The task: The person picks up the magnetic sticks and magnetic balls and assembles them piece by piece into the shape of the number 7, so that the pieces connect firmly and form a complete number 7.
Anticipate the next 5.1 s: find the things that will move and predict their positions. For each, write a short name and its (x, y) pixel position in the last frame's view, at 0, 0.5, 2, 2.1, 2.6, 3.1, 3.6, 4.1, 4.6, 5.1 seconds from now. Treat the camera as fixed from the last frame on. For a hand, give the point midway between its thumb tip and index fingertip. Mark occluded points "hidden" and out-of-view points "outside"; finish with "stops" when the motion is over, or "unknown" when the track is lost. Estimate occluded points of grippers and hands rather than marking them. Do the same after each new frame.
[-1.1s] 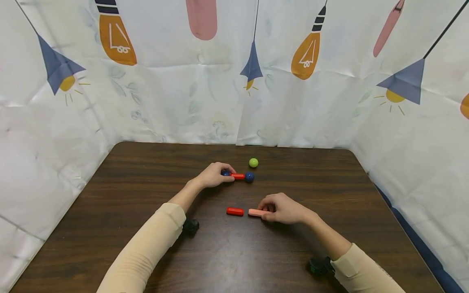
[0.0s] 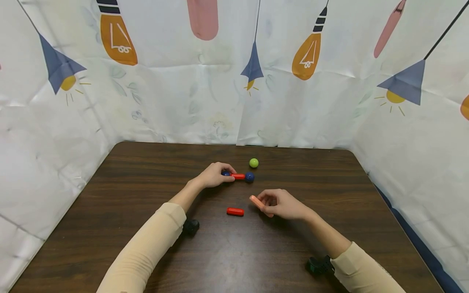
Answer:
long pink magnetic stick: (260, 205) (259, 205) (254, 194) (253, 193) (250, 192) (248, 192) stops
right hand: (252, 207) (250, 206) (246, 192) (246, 192) (242, 191) (240, 190) stops

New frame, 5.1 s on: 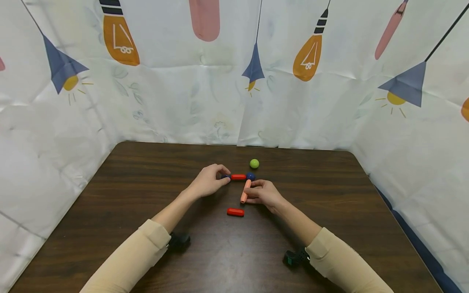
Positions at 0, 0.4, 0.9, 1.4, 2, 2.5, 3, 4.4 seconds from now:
left hand: (222, 179) (224, 195) (226, 208) (228, 214) stops

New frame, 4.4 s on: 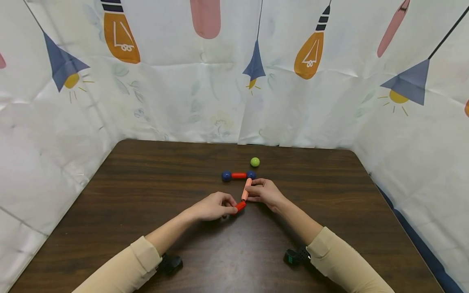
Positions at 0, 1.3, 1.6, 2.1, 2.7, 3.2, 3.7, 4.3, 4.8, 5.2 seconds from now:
short red magnetic stick: (240, 207) (237, 212) (232, 215) (232, 215) (230, 214) (231, 213) (230, 211) (233, 209) (236, 211) (238, 209)

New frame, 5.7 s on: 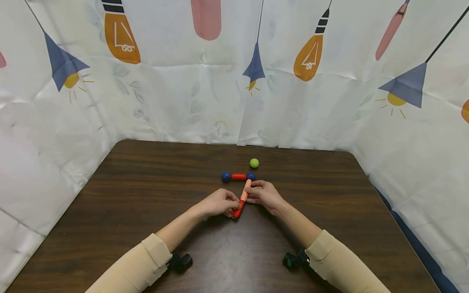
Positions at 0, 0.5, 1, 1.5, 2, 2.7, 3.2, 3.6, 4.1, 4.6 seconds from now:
left hand: (233, 208) (234, 208) (235, 208) (235, 209) (234, 206) (236, 186) (242, 169) (243, 163) (244, 156) (247, 159)

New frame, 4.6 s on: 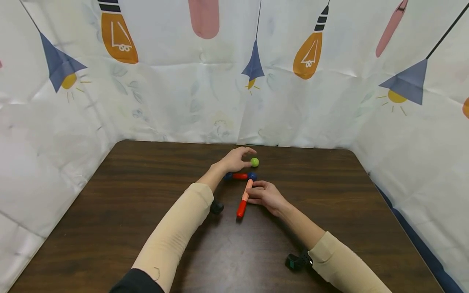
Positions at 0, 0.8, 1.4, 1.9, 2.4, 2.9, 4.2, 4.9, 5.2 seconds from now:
green magnetic ball: (254, 163) (254, 162) (251, 164) (247, 161) (245, 159) (240, 161) (231, 179) (228, 188) (227, 190)
left hand: (247, 158) (249, 162) (247, 164) (241, 161) (240, 159) (235, 160) (227, 178) (222, 189) (222, 190)

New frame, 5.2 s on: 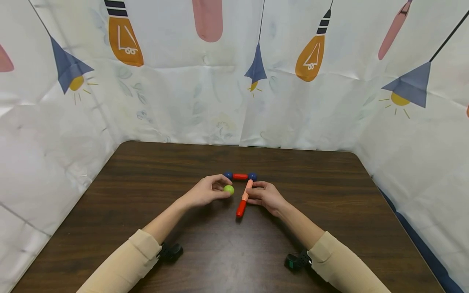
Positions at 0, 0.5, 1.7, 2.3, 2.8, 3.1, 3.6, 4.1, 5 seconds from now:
green magnetic ball: (229, 190) (226, 196) (229, 217) (233, 217) (234, 218) stops
left hand: (224, 191) (221, 198) (223, 218) (226, 219) (228, 218) (228, 219) (227, 218) (227, 218) (231, 222)

